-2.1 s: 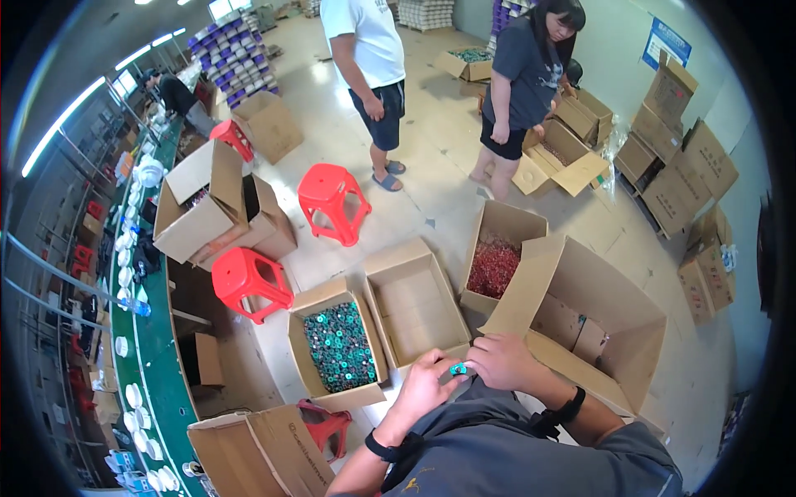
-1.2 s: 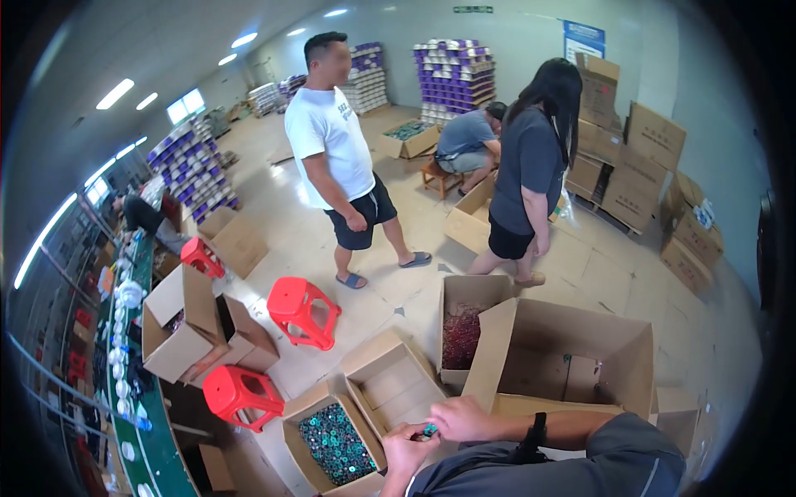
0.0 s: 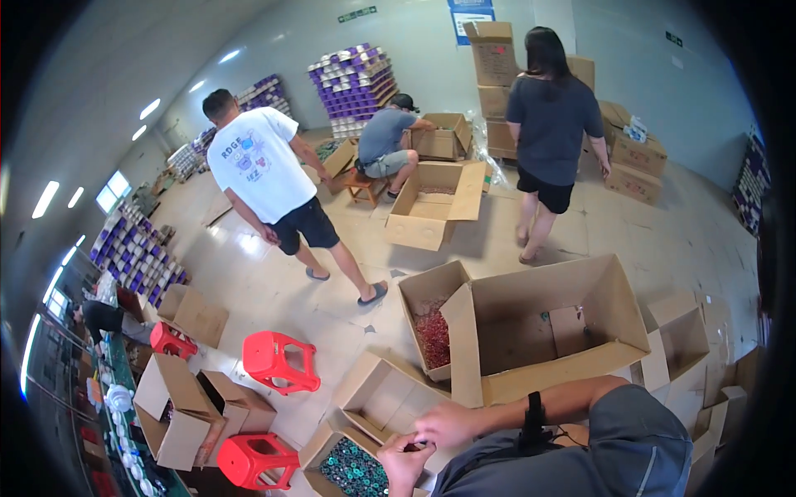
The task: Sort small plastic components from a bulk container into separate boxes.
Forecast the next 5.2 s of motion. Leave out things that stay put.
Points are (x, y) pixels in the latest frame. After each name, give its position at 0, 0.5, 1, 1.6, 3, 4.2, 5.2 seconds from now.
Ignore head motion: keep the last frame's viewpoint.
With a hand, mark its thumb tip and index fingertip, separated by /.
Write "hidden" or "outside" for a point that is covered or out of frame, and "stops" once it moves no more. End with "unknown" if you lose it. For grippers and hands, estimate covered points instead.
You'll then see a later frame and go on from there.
small round green component: (419, 445) (419, 444) (424, 441) (421, 446) (421, 451) (379, 483) hidden
left hand: (431, 440)/(419, 435) (429, 443)/(417, 439) (432, 443)/(420, 437) (430, 447)/(417, 440) (430, 453)/(419, 447) (386, 481)/(374, 482) (381, 476)/(381, 479)
right hand: (419, 443)/(426, 433) (420, 431)/(428, 424) (417, 438)/(427, 431) (419, 441)/(428, 432) (419, 445)/(432, 438) (487, 405)/(500, 402) (540, 393)/(545, 394)

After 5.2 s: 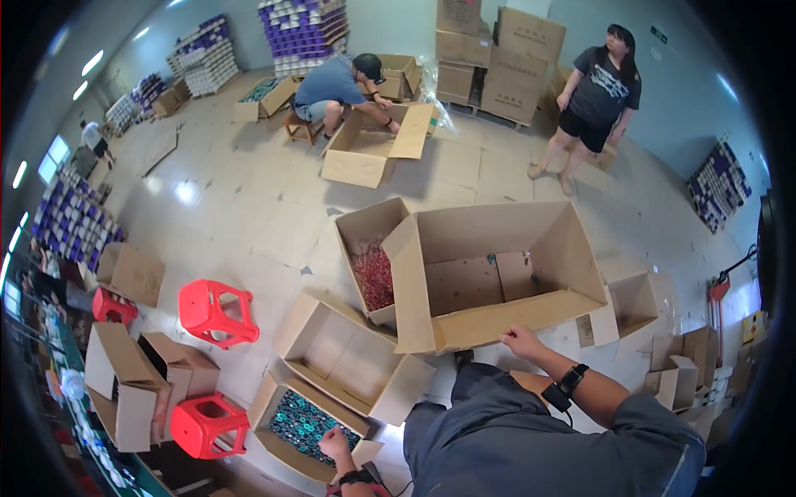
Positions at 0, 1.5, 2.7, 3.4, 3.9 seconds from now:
large open cardboard box: (498, 276) (505, 292) (510, 291) (507, 276) (507, 276)
small round green component: hidden hidden (529, 309) (502, 268) (487, 272)
left hand: (335, 427)/(335, 431) (373, 262)/(376, 265) (421, 299)/(400, 292) (496, 282)/(490, 277) (484, 273)/(480, 273)
right hand: (499, 338)/(503, 339) (539, 334)/(540, 334) (536, 320)/(539, 319) (505, 269)/(499, 264) (491, 278)/(484, 269)

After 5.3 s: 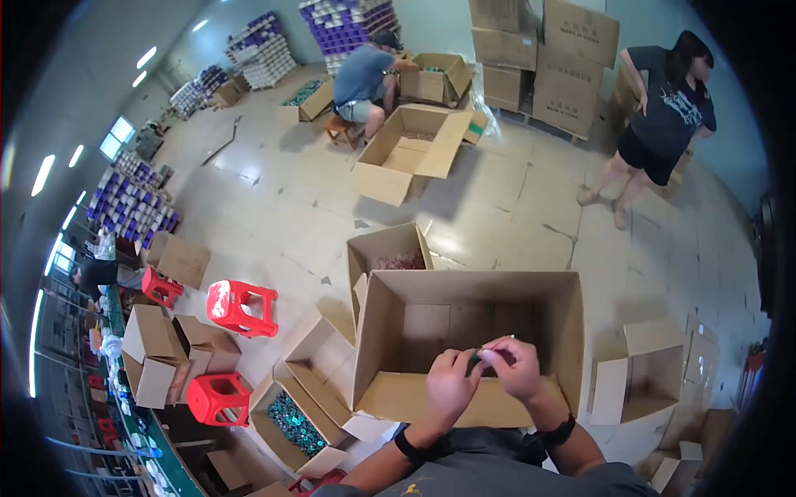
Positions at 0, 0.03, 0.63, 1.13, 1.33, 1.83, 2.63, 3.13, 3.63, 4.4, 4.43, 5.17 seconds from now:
small round green component: (475, 359) (475, 359) (459, 359) (469, 350) (470, 350) (471, 353) (476, 364) (466, 356) (447, 373) (375, 377) (375, 377) (379, 371)
short red and black wire: hidden hidden hidden hidden hidden hidden (495, 342) (490, 331) (457, 342) (369, 358) (374, 357) (377, 341)
left hand: (483, 362)/(475, 351) (481, 361)/(472, 351) (465, 359)/(455, 353) (469, 359)/(465, 347) (471, 358)/(466, 344) (474, 360)/(469, 342) (479, 370)/(470, 355) (470, 363)/(459, 350) (449, 381)/(437, 374) (377, 383)/(366, 380) (375, 383)/(365, 379) (380, 377)/(369, 372)
right hand: (487, 353)/(486, 353) (485, 354)/(484, 353) (477, 352)/(475, 351) (479, 350)/(478, 350) (481, 350)/(480, 350) (479, 356)/(477, 352) (484, 357)/(486, 357) (479, 342)/(479, 349) (447, 362)/(464, 368) (369, 375)/(382, 374) (366, 378)/(379, 376) (369, 366)/(384, 366)

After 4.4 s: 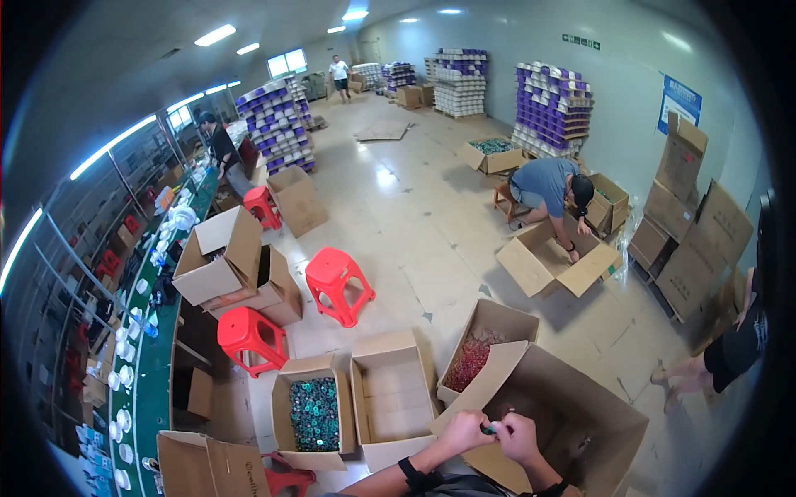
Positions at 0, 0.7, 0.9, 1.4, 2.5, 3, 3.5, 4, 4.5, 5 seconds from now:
small round green component: (489, 429) (504, 426) (506, 425) (504, 429) (506, 439) (491, 442) (483, 440) (361, 430) hidden hidden
short red and black wire: (509, 413) (527, 401) (528, 401) (518, 410) (526, 412) (507, 421) (509, 412) (522, 450) hidden hidden
left hand: (493, 434)/(483, 427) (507, 431)/(499, 423) (510, 431)/(501, 423) (513, 437)/(503, 429) (509, 444)/(498, 437) (497, 450)/(488, 443) (491, 443)/(479, 437) (371, 431)/(362, 429) (389, 403)/(384, 403) (464, 428)/(470, 421)
right hand: (493, 427)/(505, 430) (510, 418)/(522, 423) (513, 415)/(524, 421) (510, 429)/(520, 433) (509, 433)/(523, 438) (500, 436)/(514, 439) (498, 425)/(505, 434) (514, 457)/(519, 465) (498, 460)/(500, 465) (482, 449)/(487, 446)

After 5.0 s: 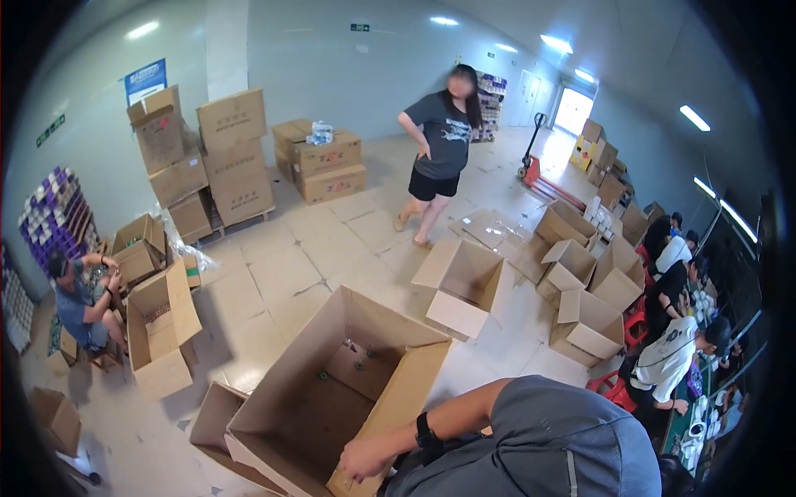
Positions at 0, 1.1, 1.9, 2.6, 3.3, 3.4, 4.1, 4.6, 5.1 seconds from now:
left hand: outside outside outside outside outside outside outside (344, 471)/(343, 476) (360, 461)/(351, 459)
right hand: (357, 481)/(353, 475) (393, 437)/(383, 436) (434, 453)/(426, 447) (390, 374)/(396, 367) (373, 374)/(373, 373) (374, 376)/(372, 375) (365, 382)/(366, 384) (343, 413)/(336, 411) (363, 461)/(357, 459)

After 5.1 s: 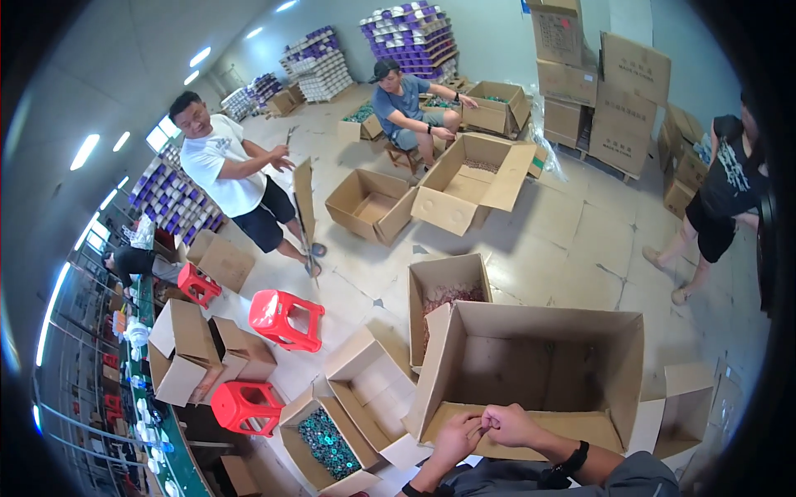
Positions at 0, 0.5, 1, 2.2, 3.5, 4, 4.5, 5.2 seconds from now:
small round green component with wire: (484, 425) (496, 419) (498, 423) (508, 396) (489, 416) (492, 413) (489, 422) (491, 425)
left hand: (486, 427)/(486, 419) (497, 421)/(492, 415) (498, 425)/(497, 418) (463, 419)/(463, 413) (496, 424)/(490, 410) (496, 421)/(491, 403) (494, 427)/(488, 414) (498, 427)/(489, 418)
right hand: (487, 430)/(487, 424) (500, 425)/(501, 421) (501, 423)/(501, 419) (520, 387)/(520, 389) (495, 414)/(498, 413) (508, 409)/(510, 409) (499, 419)/(504, 416) (497, 421)/(501, 417)

